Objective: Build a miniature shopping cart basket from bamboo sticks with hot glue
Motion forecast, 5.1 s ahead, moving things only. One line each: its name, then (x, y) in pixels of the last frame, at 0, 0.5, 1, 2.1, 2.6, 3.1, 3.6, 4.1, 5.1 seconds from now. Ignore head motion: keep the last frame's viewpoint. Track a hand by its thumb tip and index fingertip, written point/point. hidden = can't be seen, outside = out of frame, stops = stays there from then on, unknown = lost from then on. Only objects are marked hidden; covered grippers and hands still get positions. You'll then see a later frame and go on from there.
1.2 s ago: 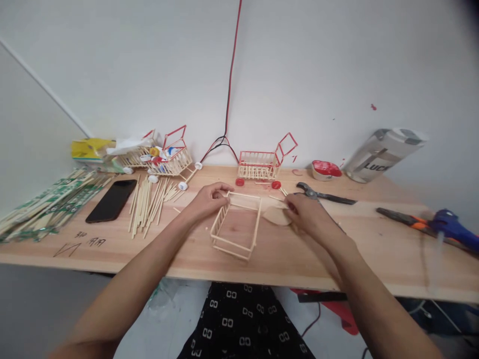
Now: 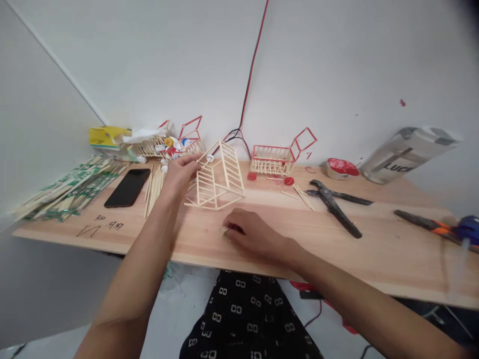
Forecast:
unpainted bamboo stick basket frame: (217, 179) (218, 180) (246, 194) (271, 196) (273, 198) (265, 208) (245, 193) (250, 195) (273, 206)
left hand: (202, 167)/(207, 157) (204, 169)/(208, 159) (228, 179)/(233, 171) (271, 160)/(274, 167) (260, 151)/(263, 160) (241, 182)/(243, 185) (218, 198)/(218, 193) (244, 230)/(236, 211) (253, 240)/(261, 232)
right hand: (230, 232)/(230, 235) (275, 207)/(274, 211) (280, 179)/(273, 183) (281, 177)/(282, 189) (278, 185)/(280, 188) (271, 189)/(265, 191) (282, 177)/(268, 182) (285, 177)/(265, 181) (285, 178)/(276, 182)

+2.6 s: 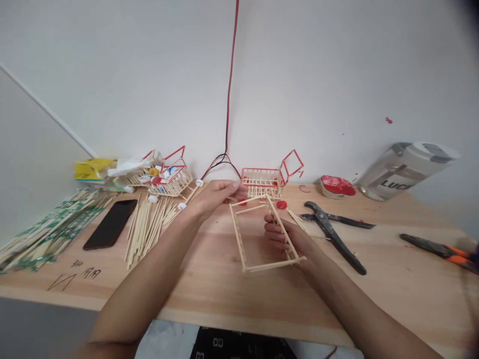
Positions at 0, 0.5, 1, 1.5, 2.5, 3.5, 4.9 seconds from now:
unpainted bamboo stick basket frame: (263, 233) (256, 246) (233, 229) (237, 233) (264, 242) (257, 237) (257, 236)
left hand: (244, 185)/(249, 191) (227, 219)/(231, 219) (203, 237)/(204, 230) (229, 281)/(222, 253) (237, 299)/(246, 287) (224, 211)/(227, 202) (225, 206)/(231, 201)
right hand: (268, 218)/(271, 221) (262, 220)/(256, 223) (272, 209)/(258, 212) (274, 210)/(254, 211) (275, 209)/(267, 211) (275, 207)/(266, 204) (277, 208)/(272, 215)

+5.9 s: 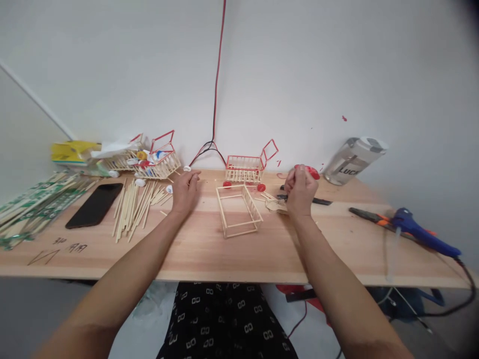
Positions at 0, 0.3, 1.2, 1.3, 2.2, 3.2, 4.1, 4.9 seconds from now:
left hand: (196, 175)/(202, 173) (193, 174)/(199, 172) (195, 176)/(200, 174) (195, 176)/(200, 174) (197, 177)/(202, 171) (228, 233)/(227, 217) (208, 223)/(216, 220) (219, 195)/(219, 189)

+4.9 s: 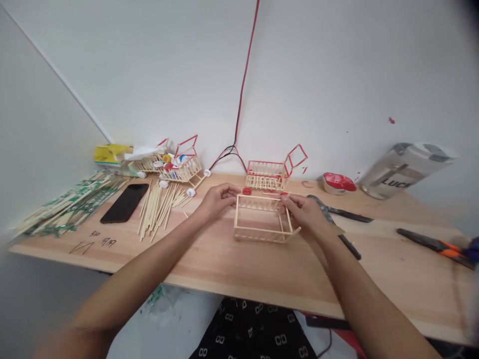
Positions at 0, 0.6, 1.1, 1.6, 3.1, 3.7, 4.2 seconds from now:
left hand: (240, 201)/(240, 194) (239, 197)/(241, 198) (237, 199)/(236, 202) (235, 198)/(237, 198) (231, 210)/(234, 212) (232, 209)/(232, 213) (243, 213)/(239, 214)
right hand: (281, 197)/(284, 212) (279, 200)/(296, 217) (277, 202)/(294, 218) (278, 202)/(295, 218) (289, 198)/(287, 214) (289, 220)/(285, 222) (293, 197)/(293, 210)

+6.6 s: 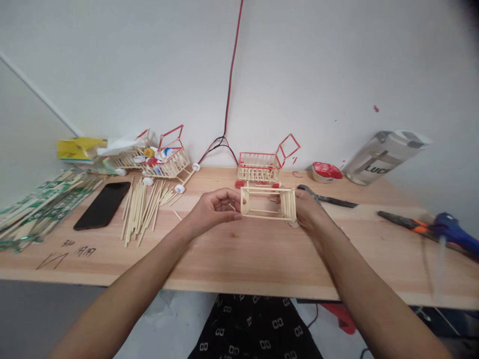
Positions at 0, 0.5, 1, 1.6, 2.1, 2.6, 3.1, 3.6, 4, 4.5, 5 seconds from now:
unpainted bamboo stick basket frame: (267, 203) (272, 208) (268, 209) (266, 208) (265, 209) (266, 209) (267, 208) (267, 206) (267, 199) (280, 193) (276, 192)
left hand: (243, 220)/(241, 205) (248, 226)/(245, 216) (248, 222)/(245, 223) (244, 228)/(241, 229) (247, 229)/(242, 222) (248, 228)/(250, 224) (248, 230)/(252, 226) (279, 229)/(290, 220) (287, 212)/(292, 209) (273, 174)/(283, 173) (274, 173)/(283, 171)

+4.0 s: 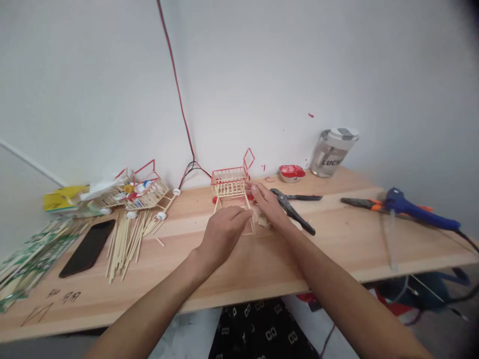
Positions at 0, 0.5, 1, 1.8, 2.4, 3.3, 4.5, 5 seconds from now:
left hand: (247, 220)/(254, 216) (226, 191)/(233, 189) (226, 190)/(233, 187) (233, 197)/(238, 195) (236, 195)/(239, 198) (232, 196)/(237, 198) (233, 198)/(234, 188) (232, 198)/(237, 201)
right hand: (253, 187)/(245, 184) (242, 210)/(236, 188) (239, 206)/(232, 186) (242, 200)/(236, 193) (242, 199)/(236, 193) (239, 200)/(234, 192) (238, 200)/(234, 193) (240, 204)/(234, 194)

